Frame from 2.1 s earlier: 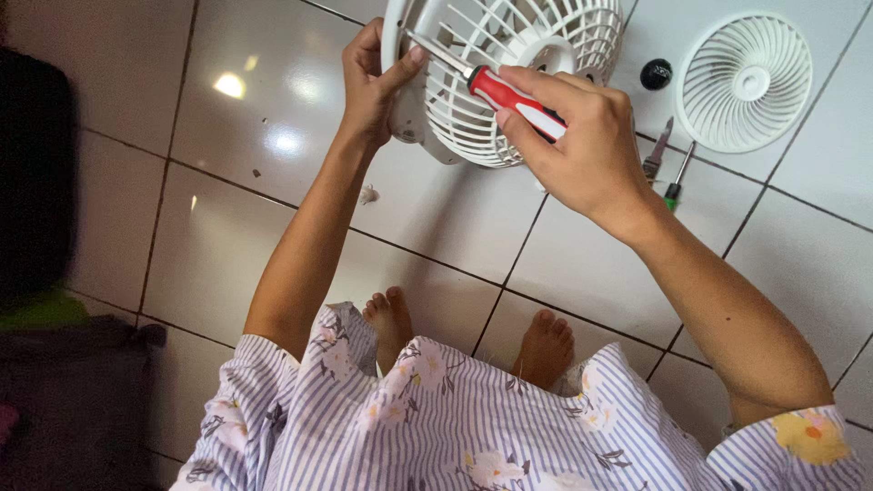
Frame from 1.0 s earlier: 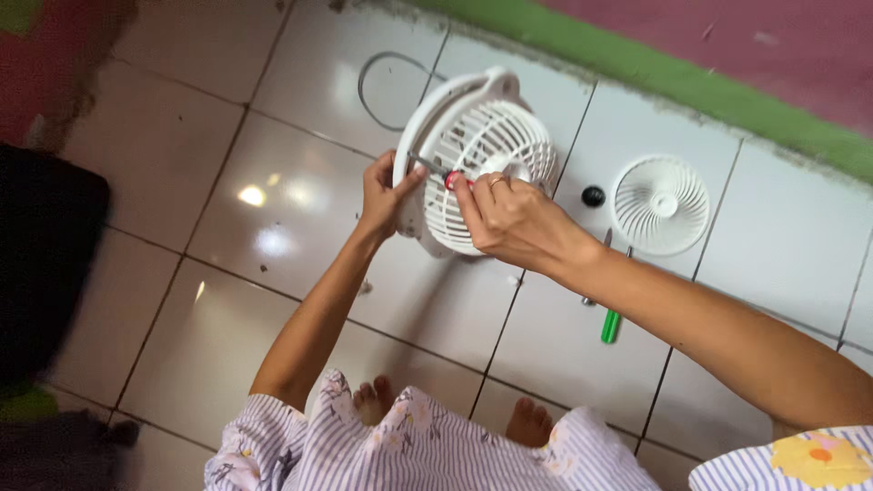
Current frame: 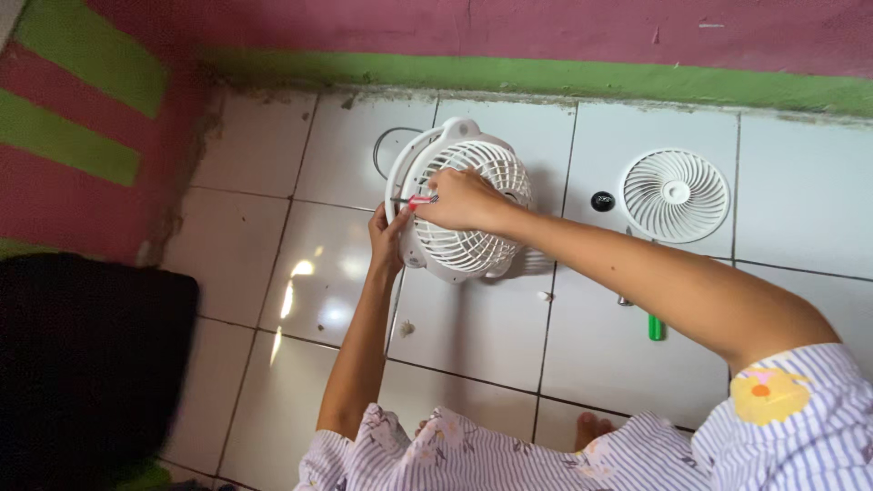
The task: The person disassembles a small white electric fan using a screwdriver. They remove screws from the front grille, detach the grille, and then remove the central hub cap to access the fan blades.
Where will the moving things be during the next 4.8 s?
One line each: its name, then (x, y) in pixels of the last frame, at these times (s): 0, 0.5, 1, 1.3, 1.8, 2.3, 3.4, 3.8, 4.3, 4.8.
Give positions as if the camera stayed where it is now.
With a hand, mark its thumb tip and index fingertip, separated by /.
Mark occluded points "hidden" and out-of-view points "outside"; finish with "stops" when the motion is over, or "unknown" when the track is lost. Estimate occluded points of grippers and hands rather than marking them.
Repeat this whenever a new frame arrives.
small white electric fan: (460, 202) (460, 201) (466, 202) (458, 204) (455, 202) (461, 213) (476, 227) (468, 233) (470, 237) (476, 237)
red and white flag-pattern screwdriver: (424, 200) (424, 201) (425, 202) (425, 202) (422, 204) (456, 202) (470, 212) (441, 224) stops
left hand: (406, 209)/(405, 203) (402, 218)/(402, 202) (407, 218)/(405, 203) (405, 214)/(404, 206) (404, 213)/(402, 205) (421, 208)/(417, 208) (441, 215)/(432, 200) (421, 233)/(416, 223) (422, 240)/(417, 230) (423, 241)/(418, 231)
right hand: (422, 211)/(440, 204) (406, 232)/(410, 218) (425, 224)/(429, 216) (424, 207)/(440, 199) (442, 212)/(445, 202) (454, 218)/(465, 196) (476, 205)/(488, 216) (459, 233)/(454, 218) (449, 232)/(455, 222) (447, 230)/(463, 237)

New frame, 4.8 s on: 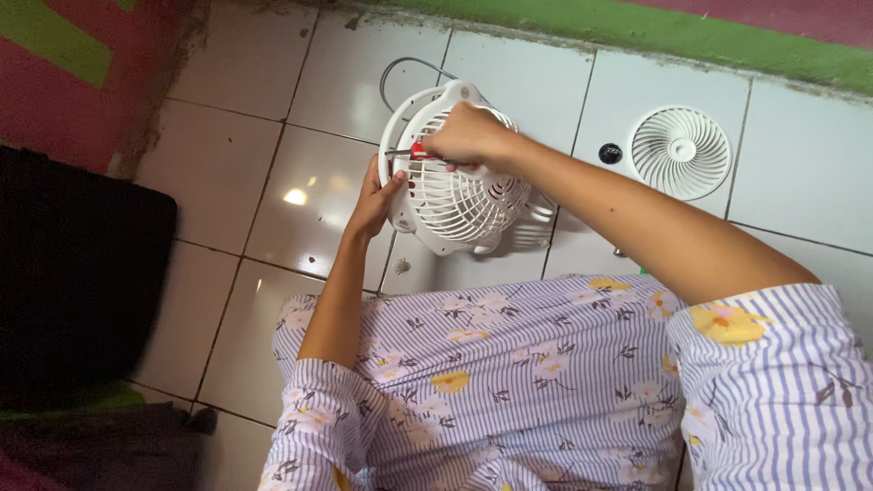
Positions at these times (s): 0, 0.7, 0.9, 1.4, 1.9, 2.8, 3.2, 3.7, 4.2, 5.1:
red and white flag-pattern screwdriver: (421, 151) (424, 158) (410, 162) (433, 159) (431, 164) (429, 163) (430, 156) (426, 159) (432, 164) (454, 127)
left hand: (404, 171)/(399, 162) (404, 176)/(401, 165) (400, 171)/(397, 159) (392, 171)/(395, 153) (381, 159)/(398, 156) stops
right hand: (428, 154)/(443, 163) (433, 162)/(451, 165) (425, 177)/(427, 165) (446, 164)/(450, 155) (441, 161)/(456, 162) (463, 163)/(449, 150) (445, 149)/(453, 135) (444, 157)/(461, 137) (454, 153)/(471, 145) (452, 161)/(468, 146)

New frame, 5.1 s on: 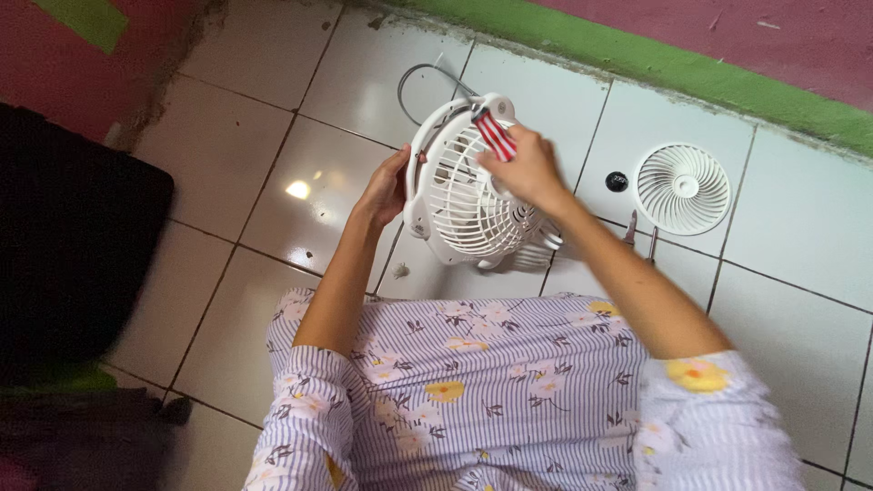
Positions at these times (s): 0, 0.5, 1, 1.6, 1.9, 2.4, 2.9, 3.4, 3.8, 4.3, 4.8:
small white electric fan: (477, 184) (491, 185) (459, 181) (441, 191) (455, 199) (472, 195) (475, 198) (480, 196) (478, 194) (478, 195) (484, 201)
red and white flag-pattern screwdriver: (488, 127) (435, 119) (577, 101) (578, 186) (583, 152) (475, 179) (460, 181) (462, 187) (471, 195) (462, 192) (463, 186)
left hand: (406, 143)/(423, 159) (417, 151)/(430, 156) (380, 148)/(404, 153) (363, 145)/(383, 167) (399, 162)/(401, 160) (417, 182)/(419, 167) (421, 182)/(423, 168) (423, 184)/(426, 168) (424, 184)/(427, 168) (422, 185)/(423, 166) (427, 194)/(433, 177)
right hand: (481, 159)/(498, 148) (426, 158)/(444, 144) (552, 140)/(574, 137) (557, 209)/(580, 209) (566, 164)/(577, 176) (489, 196)/(486, 172) (469, 195)/(467, 174) (475, 197)/(469, 188) (484, 200)/(471, 192) (474, 202)/(466, 193) (470, 195)/(475, 207)

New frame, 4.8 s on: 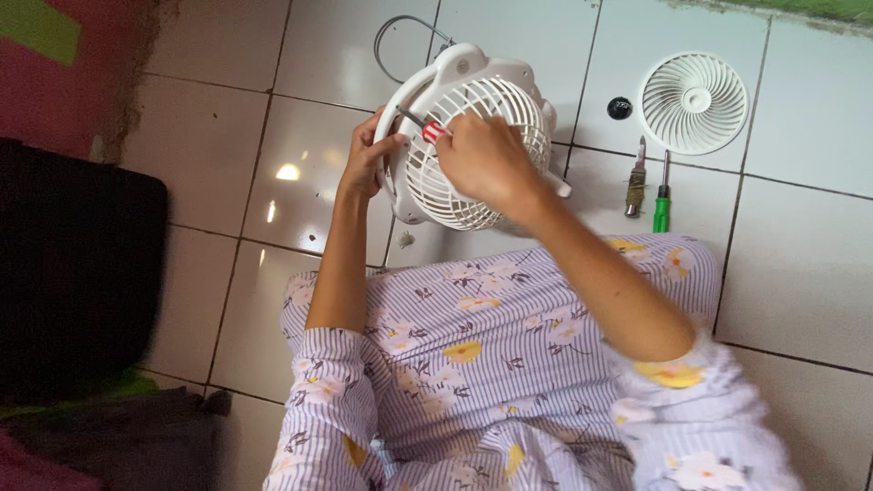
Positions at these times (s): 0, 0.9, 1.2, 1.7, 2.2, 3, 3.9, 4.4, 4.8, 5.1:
red and white flag-pattern screwdriver: (434, 131) (430, 154) (415, 142) (437, 150) (428, 155) (420, 160) (414, 151) (413, 146) (407, 155) (402, 151)
left hand: (400, 142)/(404, 121) (390, 116)/(401, 118) (374, 98)/(399, 105) (419, 161)/(412, 121) (413, 150)/(402, 111) (408, 157)/(396, 122) (412, 146)/(401, 111) (411, 146)/(402, 112) (408, 150)/(405, 115) (377, 120)/(393, 109)
right hand: (443, 141)/(452, 152) (436, 165)/(432, 159) (437, 175)/(425, 141) (453, 137)/(436, 147) (437, 183)/(435, 149) (432, 183)/(429, 155) (416, 168)/(429, 155) (419, 168)/(431, 156) (406, 171)/(419, 155) (416, 178)/(415, 150)

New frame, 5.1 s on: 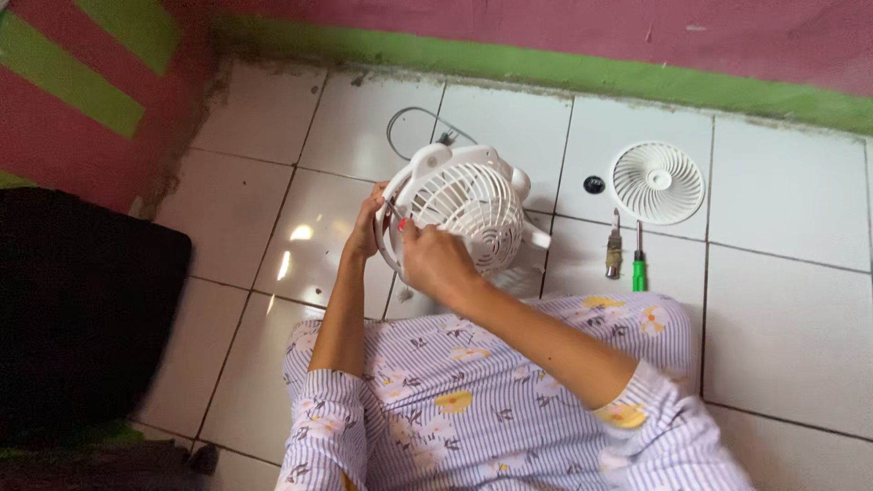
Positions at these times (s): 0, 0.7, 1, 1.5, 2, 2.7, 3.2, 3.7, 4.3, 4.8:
small white electric fan: (454, 213) (456, 211) (454, 214) (454, 213) (459, 212) (457, 215) (461, 219) (478, 240) (471, 233) (471, 233)
red and white flag-pattern screwdriver: (404, 224) (421, 231) (426, 234) (407, 218) (401, 221) (410, 223) (431, 215) (436, 236) (442, 254) (434, 262)
left hand: (385, 200)/(399, 191) (395, 195)/(407, 198) (399, 197)/(411, 197) (391, 193)/(403, 194) (387, 193)/(403, 201) (371, 193)/(403, 196) (387, 211)/(410, 211) (424, 271)/(449, 282) (423, 291)/(427, 291) (434, 277)/(432, 245)
right hand: (415, 246)/(415, 223) (436, 224)/(425, 238) (438, 230)/(426, 241) (418, 240)/(410, 220) (414, 243)/(415, 237) (425, 229)/(428, 222) (430, 208)/(444, 203) (430, 222)/(449, 213) (428, 259)/(444, 239) (422, 274)/(437, 251)

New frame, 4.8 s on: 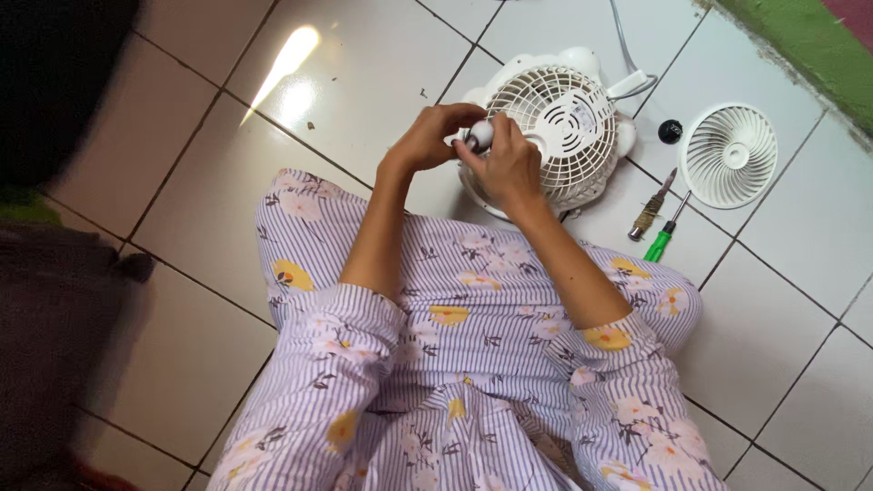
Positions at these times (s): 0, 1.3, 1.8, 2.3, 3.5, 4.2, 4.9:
red and white flag-pattern screwdriver: (476, 138) (460, 113) (466, 121) (476, 110) (491, 109) (485, 109) (486, 116)
left hand: (464, 154)/(480, 113) (475, 144)/(472, 86) (472, 145)/(472, 79) (475, 141)/(492, 104) (490, 131)/(487, 81) (480, 136)/(494, 73) (489, 145)/(490, 82)
right hand: (459, 149)/(491, 128) (473, 141)/(458, 123) (476, 138)/(460, 122) (484, 137)/(468, 120) (469, 130)/(487, 90) (472, 127)/(498, 85) (468, 133)/(490, 91)

